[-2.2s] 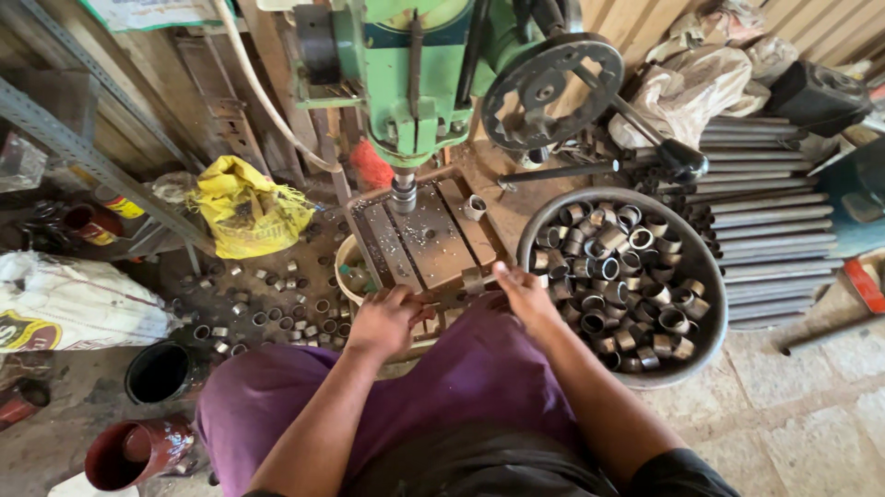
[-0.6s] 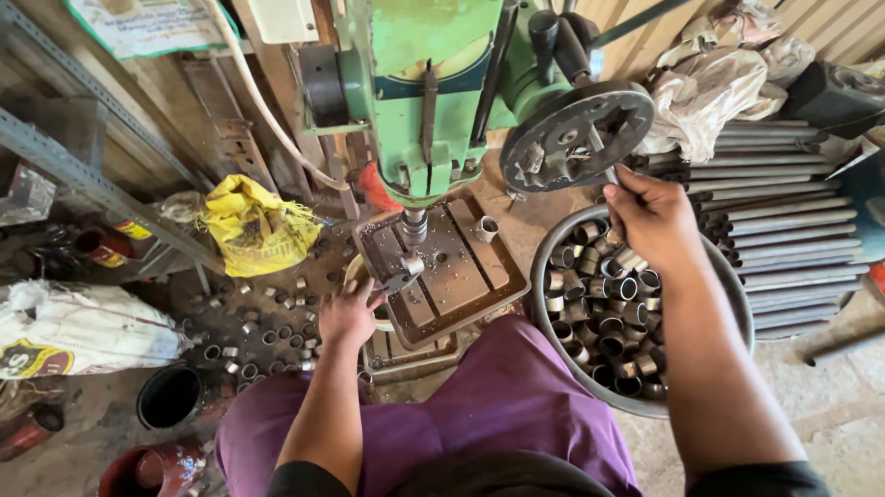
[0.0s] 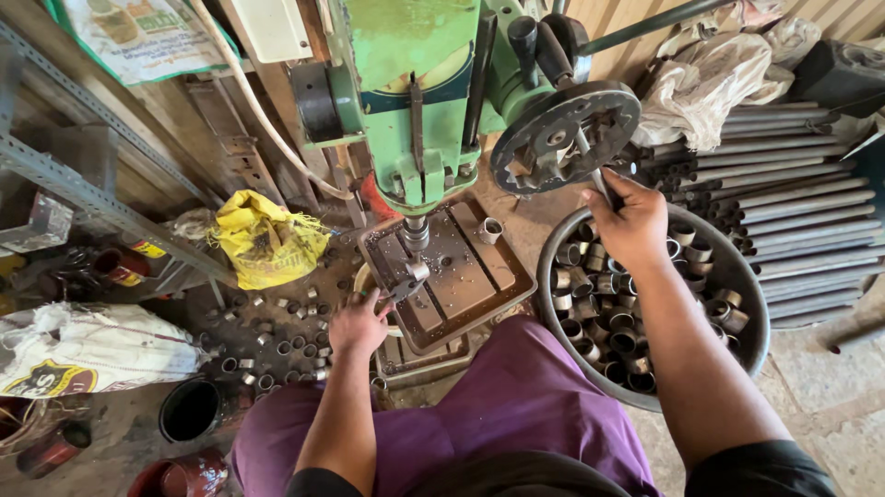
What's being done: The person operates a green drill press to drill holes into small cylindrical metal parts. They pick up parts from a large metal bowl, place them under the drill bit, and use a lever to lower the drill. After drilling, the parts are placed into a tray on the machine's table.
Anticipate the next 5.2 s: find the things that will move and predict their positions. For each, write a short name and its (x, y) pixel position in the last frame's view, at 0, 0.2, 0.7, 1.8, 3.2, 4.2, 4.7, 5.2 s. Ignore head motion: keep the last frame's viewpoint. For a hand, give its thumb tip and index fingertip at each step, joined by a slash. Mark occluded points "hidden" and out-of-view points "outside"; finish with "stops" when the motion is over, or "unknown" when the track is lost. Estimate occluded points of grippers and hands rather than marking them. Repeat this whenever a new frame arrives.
drill press feed lever with black knobs: (590, 162) (590, 160) (589, 159) (581, 151) (606, 149) (654, 133) (621, 162) (665, 133)
metal pliers: (398, 291) (398, 291) (399, 294) (397, 293) (400, 293) (401, 294) (407, 301) (316, 328)
left hand: (389, 307)/(376, 290) (388, 305)/(377, 287) (391, 307)/(379, 293) (388, 305)/(379, 298) (387, 308)/(380, 294) (392, 308)/(379, 299) (389, 333)/(380, 309) (333, 350)/(286, 330)
right hand: (586, 193)/(598, 171) (585, 193)/(596, 171) (581, 193)/(591, 173) (579, 168)/(574, 171) (604, 189)/(607, 181) (688, 164)/(733, 116) (683, 222)/(787, 169) (673, 312)/(686, 298)

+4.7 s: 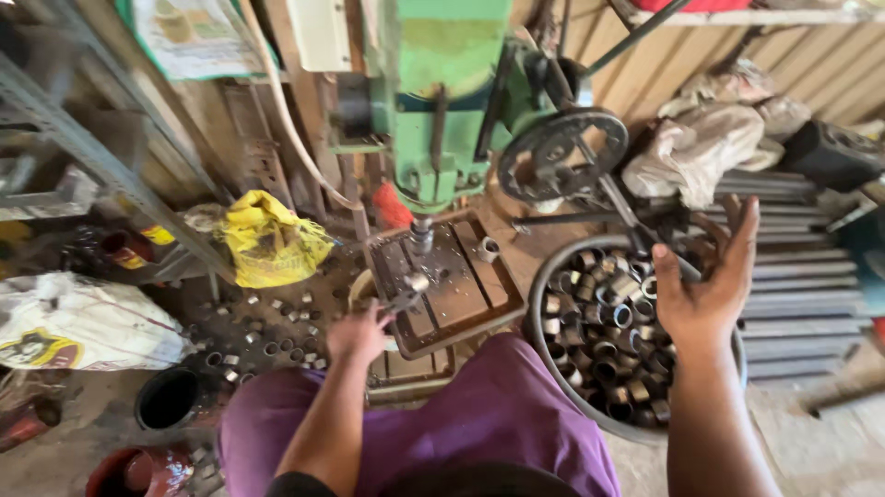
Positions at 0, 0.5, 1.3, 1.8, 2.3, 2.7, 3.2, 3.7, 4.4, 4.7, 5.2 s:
drill press feed lever with black knobs: (611, 191) (653, 170) (653, 170) (653, 170) (653, 170) (663, 162) (638, 184) (606, 193) (596, 190) (594, 188) (588, 184)
metal pliers: (397, 302) (304, 317) (410, 337) (474, 342) (422, 328) (398, 298) stops
short metal sleeve: hidden hidden (614, 338) (512, 335) (447, 308) (419, 279) stops
left hand: (375, 331)/(370, 307) (317, 341)/(275, 315) (384, 365)/(394, 352) (450, 370)/(456, 363) (402, 337)/(396, 323) (387, 310)/(378, 296) stops
right hand: (659, 247)/(752, 208) (648, 344)/(662, 333) (611, 332)/(609, 333) (520, 331)/(521, 319) (592, 266)/(571, 274) (703, 172)/(684, 146) (635, 203)/(623, 207) (602, 212)/(600, 222) (587, 218)/(590, 204) (584, 217)/(587, 209) (579, 212)/(580, 204)

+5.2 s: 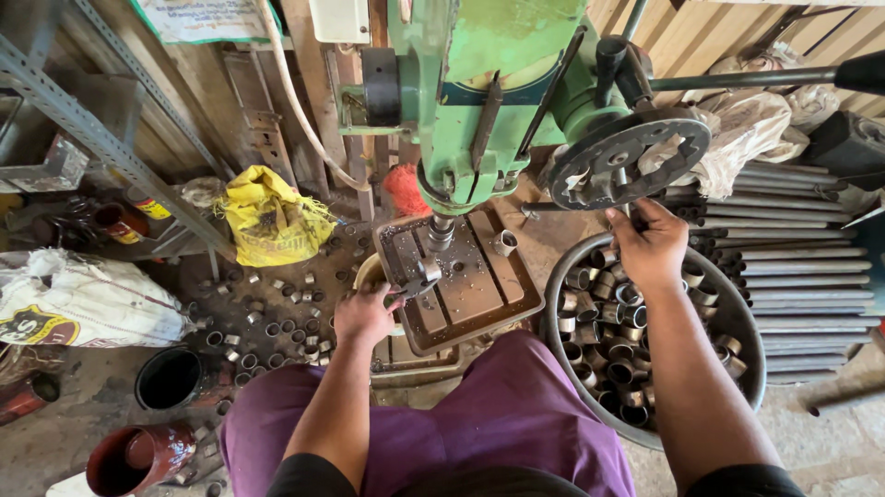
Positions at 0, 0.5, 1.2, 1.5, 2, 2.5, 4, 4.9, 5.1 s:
drill press feed lever with black knobs: (621, 179) (615, 183) (627, 95) (674, 127) (635, 167) (628, 163) (686, 165) stops
metal pliers: (409, 289) (410, 288) (407, 290) (409, 288) (407, 289) (408, 287) (321, 304) (436, 314) (501, 327)
short metal sleeve: hidden hidden hidden hidden hidden hidden (675, 279) (586, 312) (551, 312)
left hand: (398, 300)/(392, 290) (395, 304)/(388, 295) (395, 306)/(388, 294) (395, 302)/(388, 289) (391, 307)/(384, 287) (391, 302)/(383, 284) (332, 331)/(318, 321) (416, 343)/(426, 318) (451, 376)/(468, 350)
right hand: (611, 211)/(613, 202) (604, 210)/(604, 215) (637, 45)/(622, 20) (732, 136)/(681, 109) (644, 216)/(647, 193) (634, 212)/(637, 189) (662, 278)/(686, 260) (611, 301)/(595, 286) (568, 310)/(558, 291)

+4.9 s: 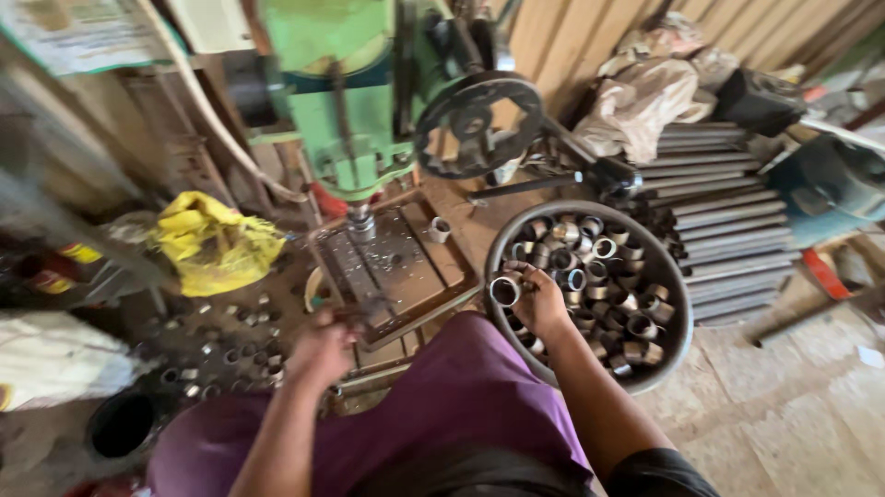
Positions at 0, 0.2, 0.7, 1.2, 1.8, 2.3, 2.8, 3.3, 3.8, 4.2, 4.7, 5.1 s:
drill press feed lever with black knobs: (564, 138) (564, 138) (564, 138) (564, 138) (554, 150) (527, 156) (514, 159) (511, 162) (505, 161) (505, 162) (507, 113) (496, 90)
metal pliers: (362, 316) (424, 318) (407, 320) (376, 320) (328, 298) stops
short metal sleeve: (505, 290) (469, 295) (451, 302) (404, 293) (350, 276) stops
left hand: (346, 347)/(353, 322) (381, 372)/(397, 344) (387, 348)/(382, 334) (352, 337)/(345, 325) (318, 317)/(308, 298) (318, 317)/(309, 298) (317, 316)/(307, 300) (316, 319)/(308, 301) (316, 317)/(306, 301) (315, 316)/(304, 303) (314, 321)/(309, 304) (318, 317)/(309, 310)
right hand: (525, 275)/(509, 264) (485, 290)/(473, 274) (460, 273)/(454, 291) (475, 252)/(462, 267) (574, 172)/(556, 157) (527, 193)/(519, 171) (510, 197)/(507, 188) (510, 200)/(513, 184) (504, 196)/(510, 181) (499, 197)/(504, 183) (496, 96)/(493, 77) (471, 51)/(458, 1)

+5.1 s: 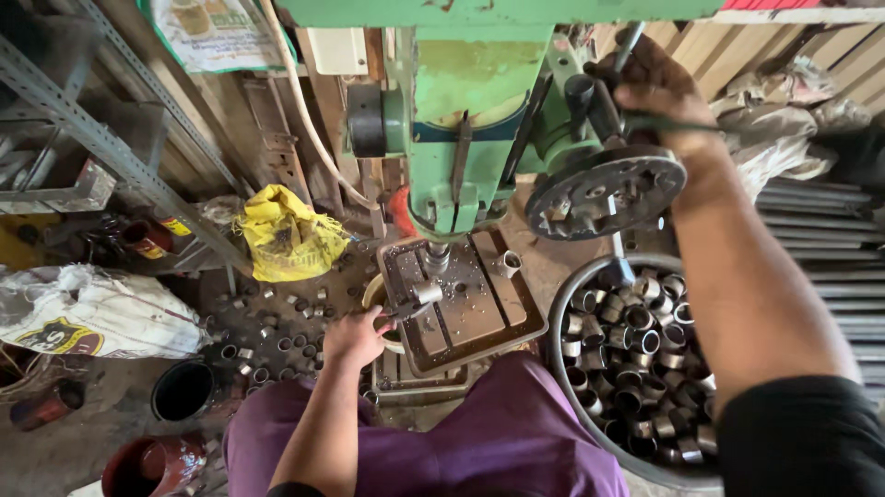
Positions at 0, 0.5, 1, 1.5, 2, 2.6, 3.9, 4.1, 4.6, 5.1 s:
drill press feed lever with black knobs: (629, 127) (666, 212) (628, 189) (612, 184) (716, 208) (697, 184) (697, 184) (697, 184) (697, 184) (705, 193)
metal pliers: (404, 311) (404, 305) (403, 306) (403, 304) (414, 302) (348, 317) (463, 348) (460, 348) (454, 345) (405, 307)
short metal sleeve: (427, 293) (428, 288) (427, 288) (426, 284) (436, 283) (367, 286) hidden hidden hidden hidden
short metal sleeve: hidden hidden hidden hidden hidden hidden (504, 339) (498, 334) (487, 325) (430, 287)
left hand: (391, 324)/(382, 314) (391, 321)/(383, 310) (390, 321)/(382, 308) (389, 324)/(381, 305) (395, 325)/(388, 306) (343, 358)/(322, 331) (430, 368)/(438, 358) (421, 363)/(433, 357) (431, 358)/(431, 348) (392, 323)/(385, 307)
right hand: (627, 90)/(619, 33) (644, 218)/(636, 220) (627, 235)/(627, 210) (605, 226)/(608, 210) (753, 229)/outside (624, 324)/(628, 317) (522, 324)/(519, 323) (518, 321)/(514, 319) (515, 306)/(508, 317) (769, 192)/(716, 203)

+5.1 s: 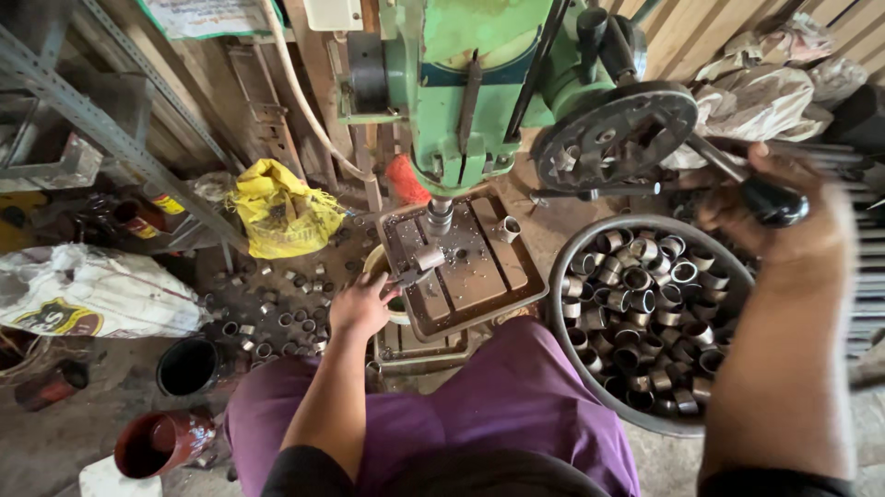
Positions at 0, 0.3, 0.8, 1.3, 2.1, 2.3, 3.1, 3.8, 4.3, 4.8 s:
drill press feed lever with black knobs: (705, 152) (715, 157) (678, 158) (638, 164) (655, 156) (643, 162) (629, 162) (613, 159) (642, 56) (651, 62)
right hand: (770, 146)/(717, 160) (744, 174)/(719, 152) (691, 190)/(677, 175) (632, 198)/(637, 178) (656, 197)/(652, 185) (641, 199)/(648, 182) (626, 198)/(642, 177) (609, 192)/(619, 179) outside (791, 17)/(691, 42)

